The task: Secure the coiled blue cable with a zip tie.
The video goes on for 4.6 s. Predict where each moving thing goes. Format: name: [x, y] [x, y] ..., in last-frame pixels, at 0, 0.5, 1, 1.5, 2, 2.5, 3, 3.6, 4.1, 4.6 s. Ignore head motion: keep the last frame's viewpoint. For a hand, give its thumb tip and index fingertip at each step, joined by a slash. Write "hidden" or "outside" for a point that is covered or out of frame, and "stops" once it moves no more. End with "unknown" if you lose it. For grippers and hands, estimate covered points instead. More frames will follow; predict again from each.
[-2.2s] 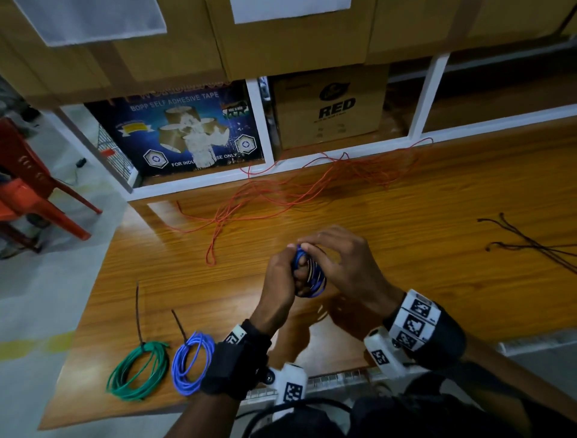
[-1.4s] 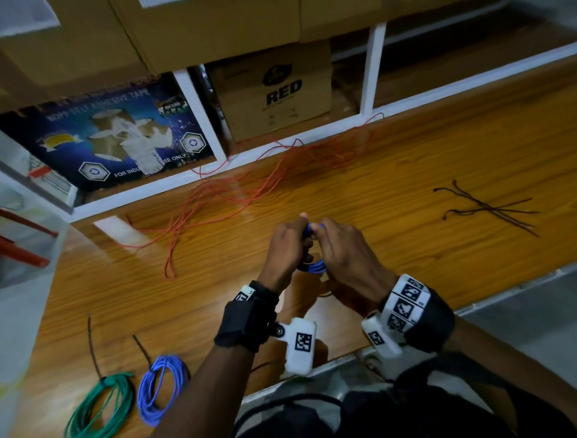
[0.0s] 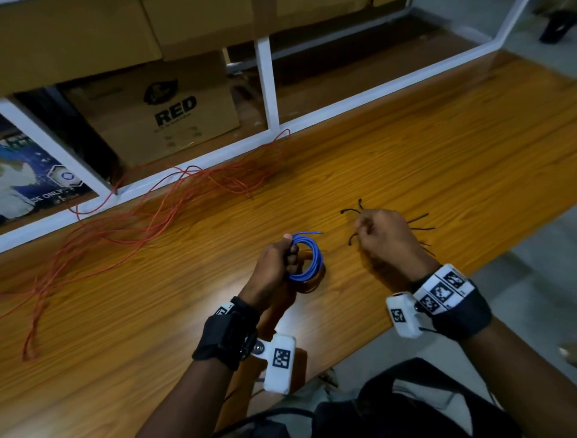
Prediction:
coiled blue cable: [307, 258] [314, 253] [313, 255] [308, 257] [296, 259] [285, 269] [270, 267] [265, 268] [264, 283] [264, 281]
black zip tie: [381, 222] [366, 208] [351, 193] [363, 202] [300, 225] [302, 245] [290, 260] [253, 250] [266, 263] [273, 268]
left hand: [288, 235]/[293, 252] [296, 230]/[301, 247] [294, 231]/[300, 249] [289, 233]/[295, 252] [279, 235]/[285, 253] [267, 243]/[282, 267] [249, 243]/[257, 264] [247, 244]/[267, 265] [257, 246]/[265, 273] [247, 254]/[254, 280]
right hand: [365, 233]/[358, 234] [359, 231]/[357, 233] [352, 192]/[350, 192] [360, 168]/[355, 169] [300, 224]/[301, 228] [293, 242]/[284, 239] [285, 262]/[270, 247] [266, 262]/[260, 244] [266, 269]/[267, 265] [280, 266]/[265, 265]

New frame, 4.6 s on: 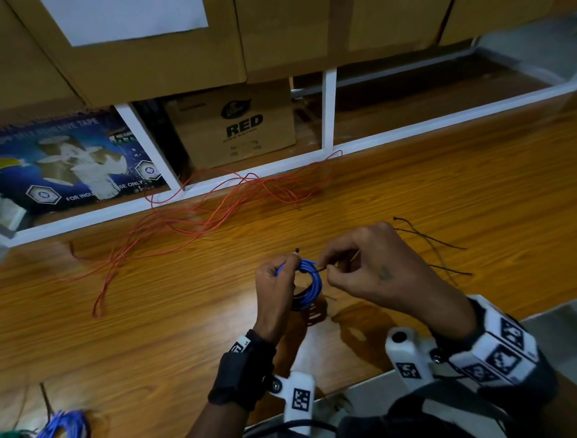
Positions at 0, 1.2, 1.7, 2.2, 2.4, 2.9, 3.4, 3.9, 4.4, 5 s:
coiled blue cable: [306, 283] [308, 275] [306, 271] [305, 268] [307, 271] [302, 273] [305, 281] [306, 284] [309, 286] [309, 289]
black zip tie: [320, 268] [327, 254] [323, 251] [324, 247] [325, 251] [321, 253] [328, 261] [326, 267] [327, 268] [316, 266]
left hand: [294, 255]/[298, 280] [302, 247]/[296, 274] [305, 246]/[304, 269] [305, 243]/[308, 264] [306, 243]/[306, 265] [305, 248]/[305, 267] [310, 258]/[308, 276] [314, 256]/[309, 278] [319, 257]/[312, 279] [311, 262]/[310, 284]
right hand: [326, 267]/[314, 264] [320, 243]/[317, 230] [315, 241]/[312, 230] [314, 238]/[312, 230] [315, 240]/[309, 233] [314, 245]/[306, 236] [315, 253]/[307, 240] [320, 261]/[317, 254] [323, 264]/[320, 259] [319, 267]/[305, 255]

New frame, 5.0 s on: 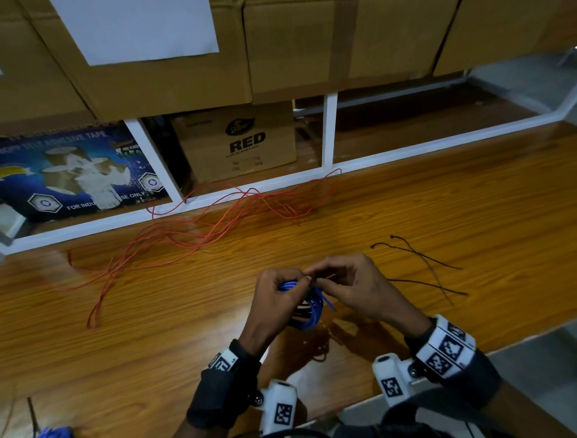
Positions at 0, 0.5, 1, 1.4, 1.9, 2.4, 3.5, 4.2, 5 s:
coiled blue cable: [307, 305] [306, 309] [306, 312] [310, 308] [317, 310] [309, 313] [295, 321] [192, 390] outside
black zip tie: [315, 282] [314, 269] [315, 260] [314, 260] [327, 250] [319, 262] [290, 260] [183, 324] [104, 387]
left hand: [310, 278]/[309, 300] [304, 285]/[291, 307] [305, 283]/[300, 307] [307, 272]/[309, 305] [314, 280]/[310, 306] [302, 280]/[304, 306] [282, 290]/[285, 316] [169, 391]/[176, 376] outside
right hand: [318, 283]/[305, 271] [328, 257]/[323, 244] [311, 270]/[304, 273] [311, 267]/[304, 274] [320, 262]/[324, 273] [311, 279]/[311, 280] [298, 284]/[295, 278] [195, 381]/[194, 357] [99, 436]/[119, 399]

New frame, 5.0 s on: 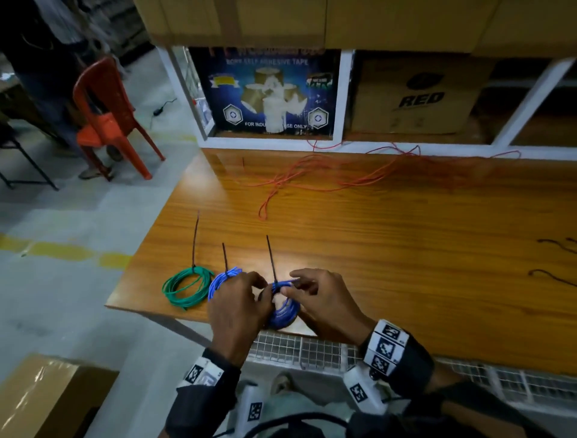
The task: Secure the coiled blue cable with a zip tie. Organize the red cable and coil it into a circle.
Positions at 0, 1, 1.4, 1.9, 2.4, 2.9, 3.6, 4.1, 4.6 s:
black zip tie: [272, 262] [271, 237] [271, 237] [271, 237] [271, 237] [271, 237] [271, 237] [271, 237] hidden
thin red cable: [370, 172] [370, 172] [411, 198] [395, 198] [412, 181] [413, 198] [393, 207] [358, 209] [360, 211]
thin red cable: [298, 172] [298, 172] [344, 205] [338, 233] [345, 235] [380, 216] [387, 248] [356, 256] [363, 251]
left hand: [272, 287]/[266, 286] [368, 186]/[367, 195] [351, 176]/[351, 189] [344, 188]/[328, 193] [360, 204]/[345, 220] [389, 191]/[381, 169] [388, 255]/[400, 264] [348, 267]/[348, 237] [349, 258]/[346, 244]
right hand: [284, 288]/[289, 273] [380, 150]/[394, 163] [444, 223]/[446, 228] [457, 176]/[442, 183] [461, 157]/[446, 162] [455, 193]/[432, 200] [462, 192]/[449, 211] [391, 210]/[393, 218] [397, 236]/[400, 261]

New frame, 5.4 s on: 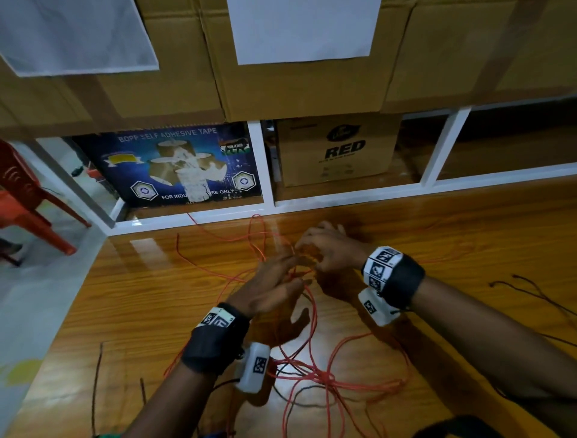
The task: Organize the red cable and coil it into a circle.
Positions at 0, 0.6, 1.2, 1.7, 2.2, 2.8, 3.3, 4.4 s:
thin red cable: [288, 257] [291, 271] [276, 273] [324, 204] [329, 167] [306, 182] [353, 145] [322, 146]
thin red cable: [320, 372] [316, 378] [307, 384] [300, 382] [299, 382] [327, 404] stops
left hand: [306, 279]/[315, 265] [293, 317]/[292, 309] [285, 309]/[281, 296] [267, 295]/[262, 302] [261, 235]/[257, 229] [277, 147]/[292, 157] [309, 217]/[307, 195] [269, 98]/[284, 122]
right hand: [312, 267]/[295, 249] [316, 265]/[318, 260] [299, 266]/[295, 257] [370, 166]/[362, 177] [365, 138]/[356, 149] [311, 201]/[299, 194] [367, 115]/[373, 150] [293, 217]/[304, 230]

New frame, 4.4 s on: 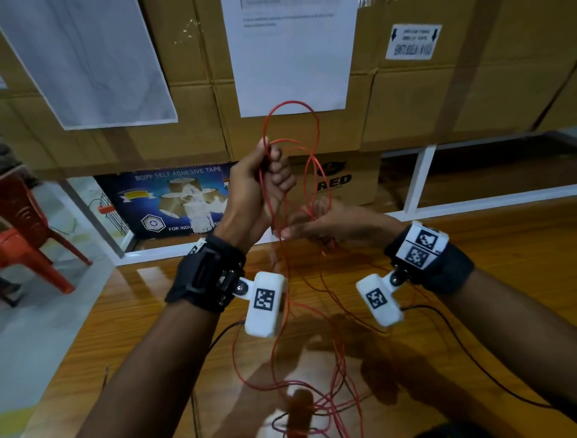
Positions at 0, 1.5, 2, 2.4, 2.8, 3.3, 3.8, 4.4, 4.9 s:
thin red cable: [307, 176] [316, 221] [304, 200] [349, 175] [383, 187] [307, 240] [358, 181] [381, 168] [361, 198]
thin red cable: [325, 384] [325, 384] [325, 384] [325, 384] [325, 384] [325, 384] [325, 384] [326, 380] [328, 372]
left hand: [265, 142]/[276, 159] [280, 195]/[286, 206] [244, 189]/[268, 200] [317, 277]/[312, 241] [275, 219]/[272, 243] [282, 186]/[265, 202] [272, 229]/[270, 217] [303, 343]/[307, 323] [308, 342]/[305, 329]
right hand: [286, 235]/[295, 244] [289, 254]/[289, 243] [292, 225]/[293, 230] [347, 175]/[335, 172] [383, 186]/[380, 181] [303, 251]/[301, 256] [362, 183]/[360, 187] [383, 171]/[379, 175] [361, 203]/[356, 206]

